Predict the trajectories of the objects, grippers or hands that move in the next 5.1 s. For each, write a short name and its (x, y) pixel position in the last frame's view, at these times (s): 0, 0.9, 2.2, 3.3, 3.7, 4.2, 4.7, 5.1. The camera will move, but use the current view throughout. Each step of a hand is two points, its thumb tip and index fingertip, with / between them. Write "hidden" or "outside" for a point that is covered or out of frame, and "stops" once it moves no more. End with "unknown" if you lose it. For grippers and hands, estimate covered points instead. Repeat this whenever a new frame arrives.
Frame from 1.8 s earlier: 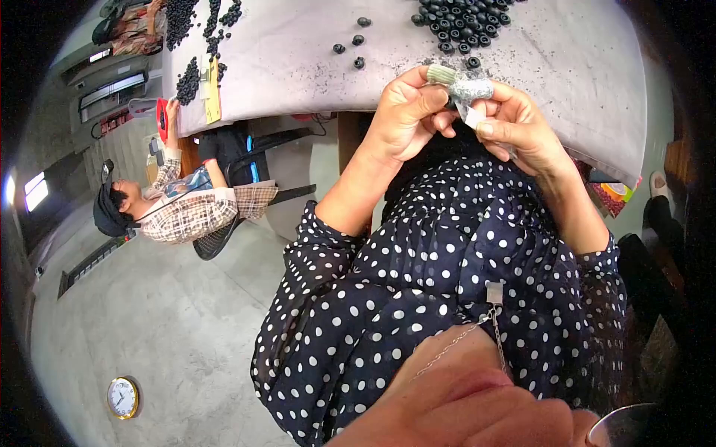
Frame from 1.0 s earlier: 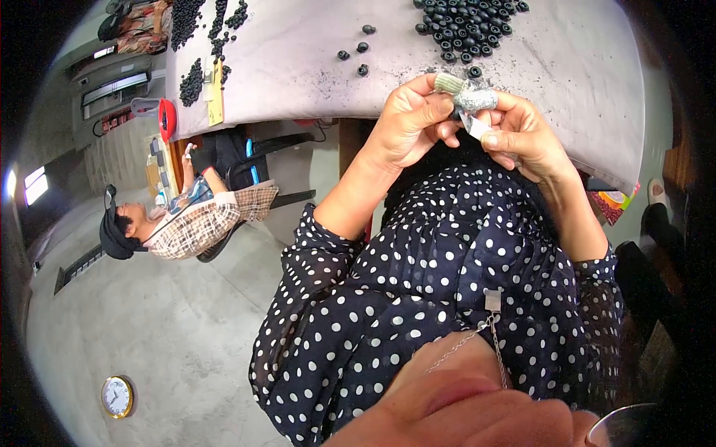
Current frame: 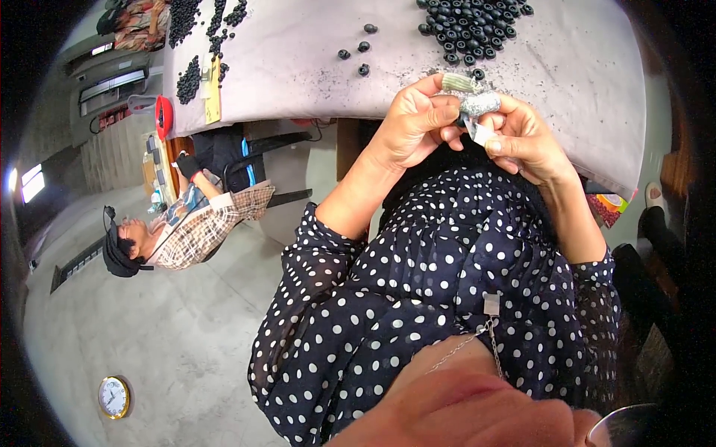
small metal trimming knife: (484, 137) (486, 128) (488, 110) (479, 130) (479, 135) stops
small black plastic bead: (462, 120) hidden (334, 36) stops
small black plastic bead: hidden hidden (459, 86) (455, 114) stops
left hand: (455, 107)/(465, 85) (418, 82)/(416, 65) (448, 85)/(453, 76) (447, 110)/(456, 86) stops
right hand: (488, 142)/(470, 113) (485, 134)/(468, 107) (487, 111)/(473, 83) (483, 135)/(462, 111) (481, 144)/(460, 114) (482, 143)/(461, 115) stops

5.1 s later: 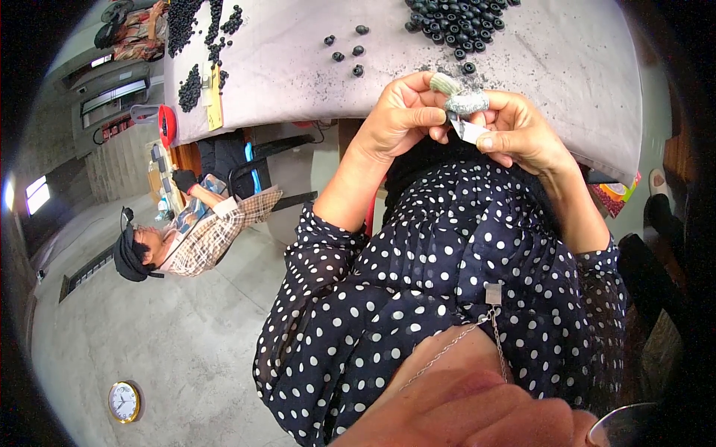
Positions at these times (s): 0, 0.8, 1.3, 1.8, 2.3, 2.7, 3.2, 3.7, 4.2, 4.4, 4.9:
small metal trimming knife: (475, 134) (474, 132) (472, 130) (474, 134) (473, 131) (486, 115) (536, 103) (523, 93) (472, 107) (470, 115) (469, 116)
small black plastic bead: (451, 115) (451, 116) (452, 119) (451, 120) (451, 123) (396, 76) (341, 41) stops
small black plastic bead: (468, 68) (468, 68) (468, 68) (468, 68) (468, 68) (468, 68) (468, 68) (476, 72) (445, 83) (445, 90) (451, 95)
left hand: (441, 114)/(449, 90) (443, 112)/(453, 88) (442, 118)/(452, 90) (442, 119)/(452, 91) (444, 124)/(454, 95) (399, 76)/(394, 62) (416, 64)/(415, 49) (477, 84)/(473, 68) (431, 80)/(438, 73) (432, 81)/(437, 80) (437, 88)/(438, 87)
right hand: (480, 142)/(460, 117) (478, 138)/(455, 113) (478, 137)/(453, 114) (480, 140)/(454, 113) (477, 137)/(455, 117) (490, 114)/(471, 95) (540, 98)/(523, 80) (526, 86)/(512, 71) (472, 112)/(460, 90) (473, 117)/(459, 90) (473, 118)/(456, 93)

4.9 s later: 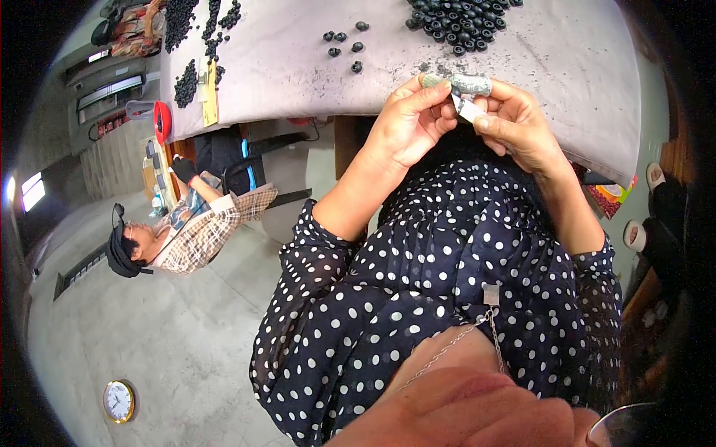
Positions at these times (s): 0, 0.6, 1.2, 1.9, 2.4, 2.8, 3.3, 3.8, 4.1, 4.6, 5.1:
left hand: (440, 85)/(442, 84) (439, 91)/(439, 91) (435, 90)/(435, 93) (436, 93)/(438, 92) (432, 93)/(436, 92) (434, 93)/(438, 92) (432, 98)/(430, 98) (430, 91)/(431, 94) (431, 92)/(431, 94) (431, 89)/(434, 93) (426, 92)/(428, 96)
right hand: (477, 116)/(460, 91) (478, 118)/(461, 105) (476, 123)/(454, 100) (474, 119)/(455, 102) (472, 123)/(451, 101) (476, 121)/(453, 99) (472, 127)/(452, 108) (470, 121)/(449, 101) stops

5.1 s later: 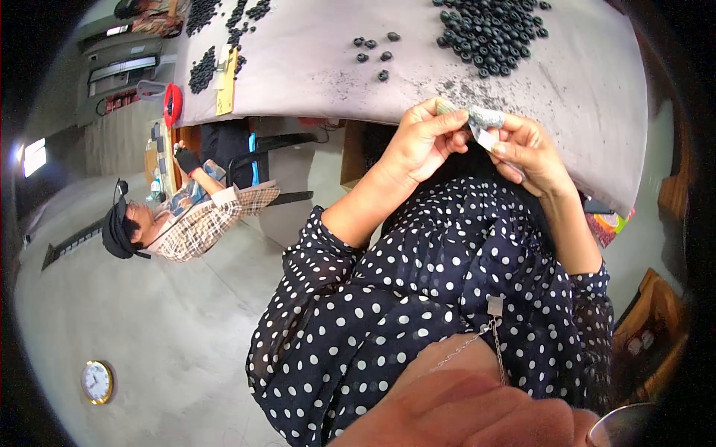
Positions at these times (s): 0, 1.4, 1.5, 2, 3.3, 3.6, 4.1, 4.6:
small metal trimming knife: (489, 141) (512, 104) (499, 121) (492, 131) stops
small black plastic bead: (470, 120) (379, 49) stops
small black plastic bead: hidden (465, 74) (463, 86) (470, 103) (479, 117) (475, 109) (477, 114) (477, 122)
left hand: (456, 112)/(456, 116) (472, 84)/(465, 74) (453, 83)/(453, 80) (458, 97)/(463, 96) (467, 109)/(467, 106) (463, 102)/(465, 100) (466, 106)/(467, 104) (465, 112)/(468, 110)
right hand: (494, 146)/(473, 122) (515, 111)/(506, 90) (503, 126)/(494, 103) (493, 134)/(485, 115) (496, 135)/(485, 112) (495, 134)/(484, 107) (493, 139)/(483, 107) (495, 133)/(486, 121)

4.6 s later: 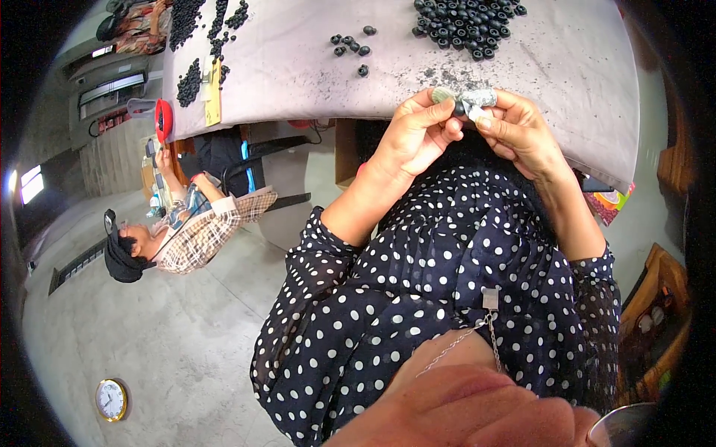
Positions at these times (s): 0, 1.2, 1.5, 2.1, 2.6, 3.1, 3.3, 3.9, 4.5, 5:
small metal trimming knife: (478, 115) (500, 133) (498, 128) (481, 117) (480, 121) (479, 117) (478, 118) stops
small black plastic bead: (459, 108) (365, 55) (346, 67) stops
small black plastic bead: hidden hidden (434, 31) (455, 94) (457, 100) stops
left hand: (445, 100)/(448, 97) (385, 62)/(381, 53) (436, 46)/(429, 31) (439, 86)/(448, 80) (449, 93)/(454, 88) (445, 95)/(446, 91) (444, 93)/(445, 90) stops
right hand: (477, 118)/(467, 107) (503, 136)/(490, 121) (499, 130)/(486, 116) (480, 122)/(471, 92) (476, 124)/(465, 94) (476, 123)/(462, 94) (477, 125)/(464, 99) (473, 127)/(460, 101) (473, 120)/(458, 94) (471, 120)/(458, 100)

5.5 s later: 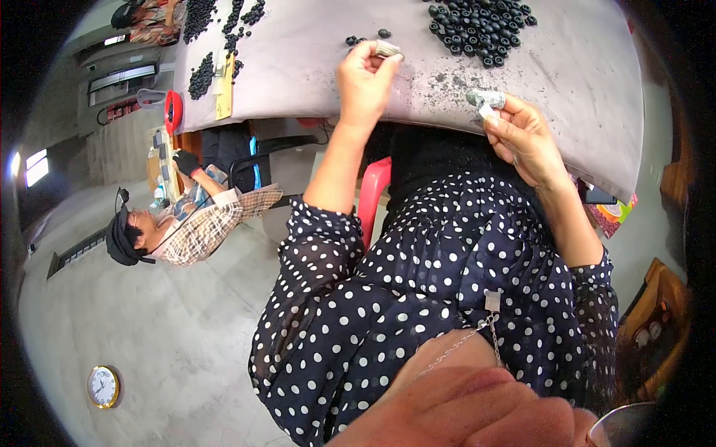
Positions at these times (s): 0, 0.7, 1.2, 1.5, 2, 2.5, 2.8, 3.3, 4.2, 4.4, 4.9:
small metal trimming knife: (488, 113) (489, 118) (492, 128) (498, 134) (516, 161) (519, 160) (506, 152) (490, 137) (486, 133) (486, 131) (498, 120)
small black plastic bead: hidden (434, 33) (473, 102) (480, 111) (500, 139) (504, 145) (489, 132) (474, 119) (470, 123) (466, 116) (367, 48)
left hand: (398, 57)/(394, 53) (434, 41)/(431, 28) (462, 98)/(463, 95) (468, 104)/(467, 101) (489, 133)/(490, 128) (492, 140)/(497, 134) (479, 126)/(484, 120) (463, 114)/(467, 112) (458, 116)/(460, 112) (456, 111)/(459, 105) (372, 47)/(368, 37)
right hand: (487, 117)/(475, 103) (487, 121)/(474, 106) (491, 132)/(483, 106) (497, 141)/(487, 109) (515, 169)/(503, 133) (519, 163)/(505, 139) (506, 157)/(494, 124) (492, 140)/(478, 117) (483, 140)/(472, 118) (485, 136)/(472, 115) (497, 123)/(487, 107)

